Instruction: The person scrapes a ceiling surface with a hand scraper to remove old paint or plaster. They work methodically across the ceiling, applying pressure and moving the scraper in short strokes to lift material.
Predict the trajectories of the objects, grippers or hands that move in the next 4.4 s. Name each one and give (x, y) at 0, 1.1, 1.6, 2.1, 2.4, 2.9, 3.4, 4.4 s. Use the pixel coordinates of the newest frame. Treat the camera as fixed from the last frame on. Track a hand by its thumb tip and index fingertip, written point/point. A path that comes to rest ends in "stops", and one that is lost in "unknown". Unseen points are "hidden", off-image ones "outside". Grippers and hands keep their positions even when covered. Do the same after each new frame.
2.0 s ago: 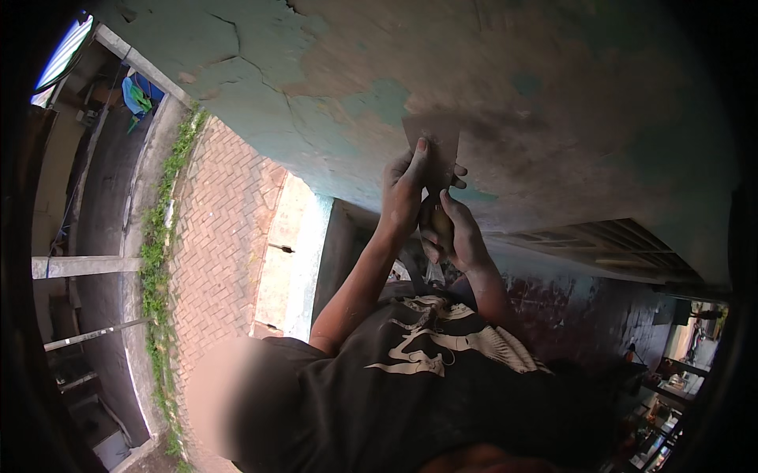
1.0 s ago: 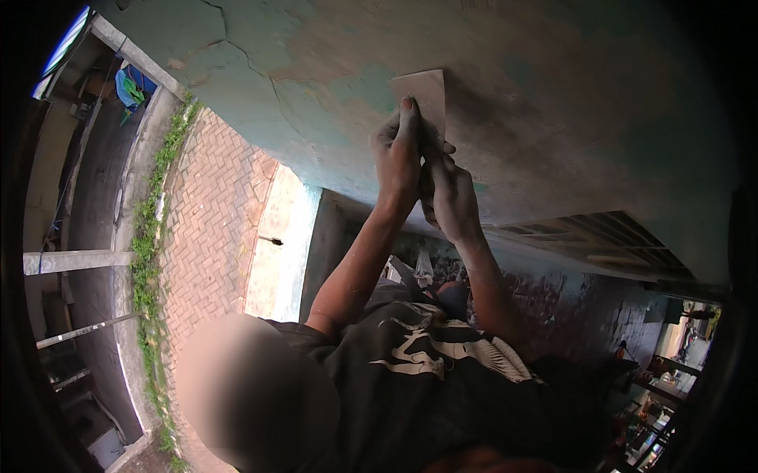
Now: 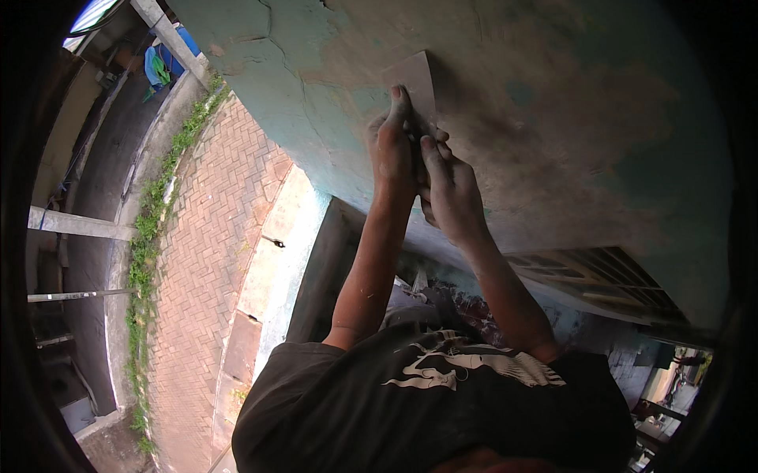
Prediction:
metal paint scraper: (420, 116) (451, 151) (442, 137) (421, 124) (404, 153) (435, 175) (438, 176) (416, 213)
left hand: (393, 84)/(422, 121) (425, 112)/(451, 144) (415, 104)/(441, 139) (388, 90)/(424, 119) (370, 114)/(404, 127) (419, 148)/(441, 167) (421, 144)/(437, 171) (397, 175)/(425, 182)
right hand: (429, 143)/(407, 162) (451, 173)/(437, 185) (446, 168)/(430, 194) (425, 149)/(411, 166) (416, 171)/(407, 195) (439, 186)/(426, 210) (438, 191)/(422, 208) (423, 223)/(414, 244)

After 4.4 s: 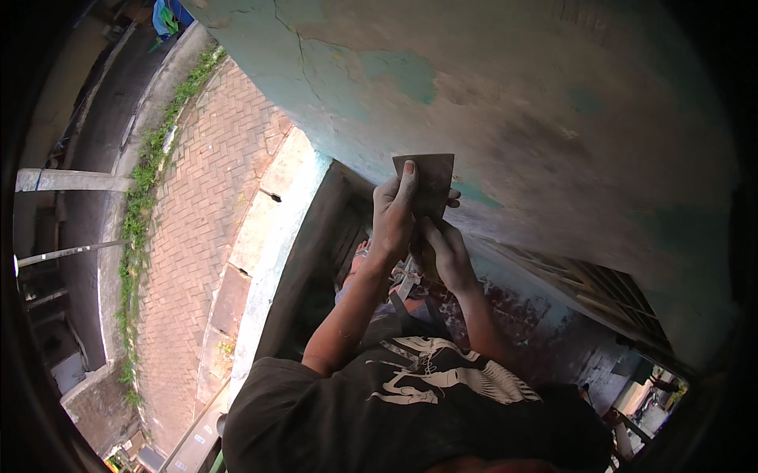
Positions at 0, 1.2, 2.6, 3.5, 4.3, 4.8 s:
metal paint scraper: (424, 207) (411, 137) (403, 138) (406, 135) (413, 135) (417, 118)
left hand: (407, 162)/(439, 172) (386, 101)/(394, 131) (380, 97)/(391, 131) (384, 93)/(392, 128) (396, 99)/(400, 132) (399, 81)/(404, 122)
right hand: (429, 219)/(416, 239) (382, 161)/(388, 153) (389, 151)/(371, 164) (399, 145)/(376, 160) (398, 147)/(377, 162) (403, 135)/(378, 157)

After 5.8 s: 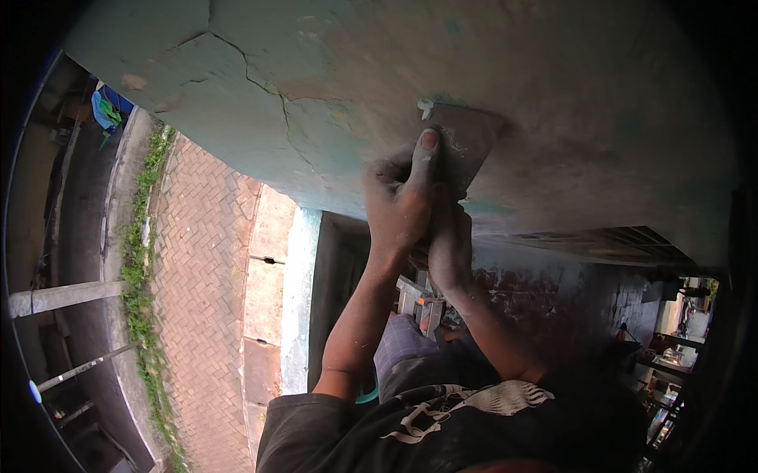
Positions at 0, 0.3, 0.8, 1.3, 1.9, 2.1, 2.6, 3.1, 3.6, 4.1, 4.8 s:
metal paint scraper: (454, 171) (456, 157) (463, 195) (461, 189) (421, 155) (442, 176) (451, 162) (468, 198) (485, 204) (483, 198) (480, 192)
left hand: (430, 136)/(442, 176) (433, 122)/(449, 167) (443, 157)/(449, 194) (431, 147)/(441, 190) (398, 130)/(428, 165) (410, 139)/(436, 173) (426, 139)/(453, 172) (435, 154)/(456, 193) (468, 167)/(470, 206) (456, 156)/(470, 192) (466, 155)/(476, 190)
right hand: (442, 189)/(417, 216) (443, 185)/(416, 215) (451, 202)/(432, 222) (448, 201)/(431, 222) (428, 184)/(408, 190) (434, 197)/(418, 200) (451, 190)/(429, 183) (459, 204)/(445, 206) (467, 221)/(456, 231) (468, 207)/(455, 224) (464, 207)/(449, 223)

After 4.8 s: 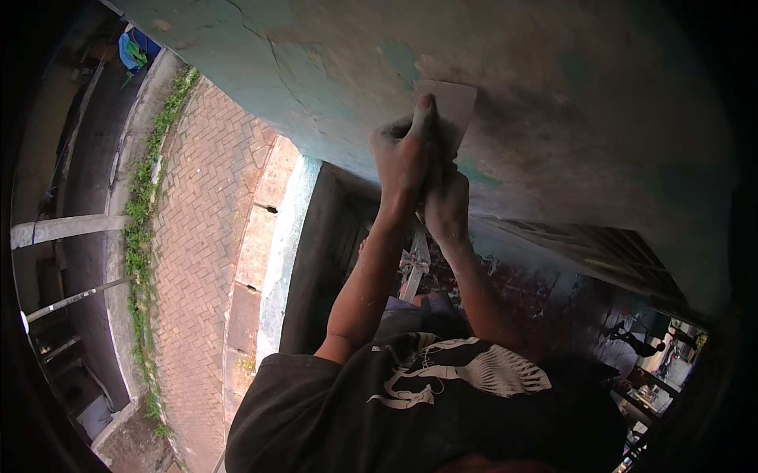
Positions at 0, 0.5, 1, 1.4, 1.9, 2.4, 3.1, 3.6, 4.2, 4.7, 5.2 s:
metal paint scraper: (444, 140) (443, 140) (433, 108) (421, 102) (455, 135) (439, 99) (437, 103) (436, 111) (442, 126) (426, 93) (413, 90)
left hand: (425, 98)/(437, 135) (424, 98)/(439, 135) (409, 77)/(432, 117) (392, 69)/(418, 112) (431, 89)/(440, 129) (410, 54)/(429, 105) (404, 49)/(433, 99) (401, 62)/(426, 109) (410, 76)/(431, 121) (404, 51)/(428, 100) (395, 53)/(417, 108)
right hand: (428, 152)/(417, 170) (430, 153)/(417, 171) (430, 131)/(418, 155) (421, 126)/(415, 147) (425, 146)/(424, 161) (430, 120)/(415, 142) (425, 123)/(416, 136) (429, 124)/(416, 147) (430, 134)/(418, 162) (407, 132)/(403, 118) (403, 141)/(396, 142)

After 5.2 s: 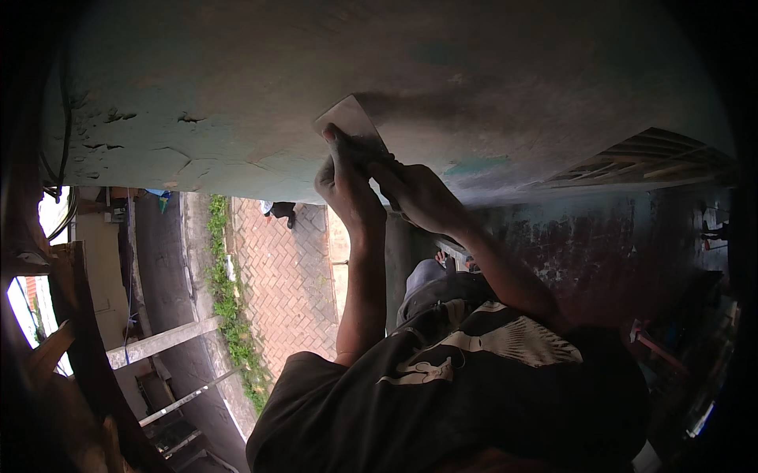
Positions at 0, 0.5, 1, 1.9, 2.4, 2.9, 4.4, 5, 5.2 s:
metal paint scraper: (367, 144) (536, 206) (539, 162) (534, 137) (588, 80) (592, 55) (588, 15) (611, 25) (593, 81)
left hand: (330, 134)/(375, 157) (455, 190)/(450, 188) (542, 142)/(544, 161) (537, 105)/(531, 128) (593, 37)/(589, 82) outside/(581, 57) outside/(585, 19) unknown
right hand: (385, 184)/(384, 185) (547, 220)/(542, 230) (550, 187)/(536, 215) (526, 144)/(502, 163) (588, 99)/(567, 144) (598, 74)/(589, 148) (600, 37)/(613, 134) (631, 41)/(627, 136) (626, 106)/(590, 187)

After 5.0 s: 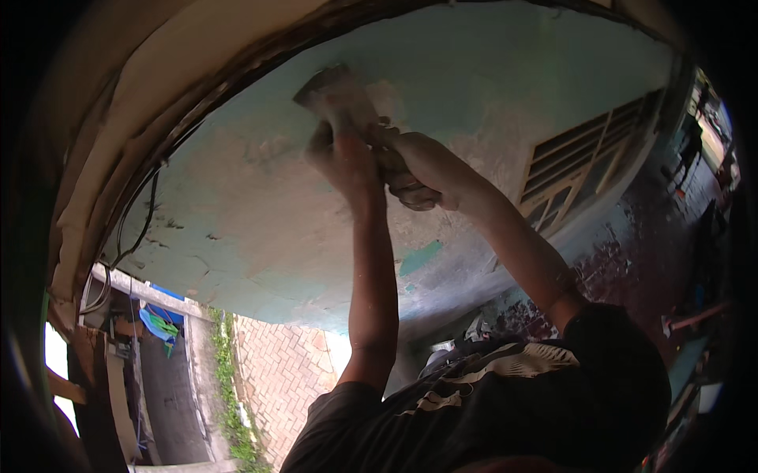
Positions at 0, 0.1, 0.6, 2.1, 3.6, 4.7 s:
metal paint scraper: (361, 124) (384, 154) hidden (502, 163) (504, 164) (509, 158)
left hand: (328, 95)/(366, 116) (358, 135)/(379, 148) (381, 337)/(363, 337) (502, 147)/(508, 172) (502, 143)/(515, 163) (511, 140)/(518, 164)
right hand: (379, 120)/(402, 169) (413, 152)/(418, 211) (574, 306)/(576, 311) (505, 195)/(502, 178) (512, 175)/(498, 195) (515, 165)/(495, 191)

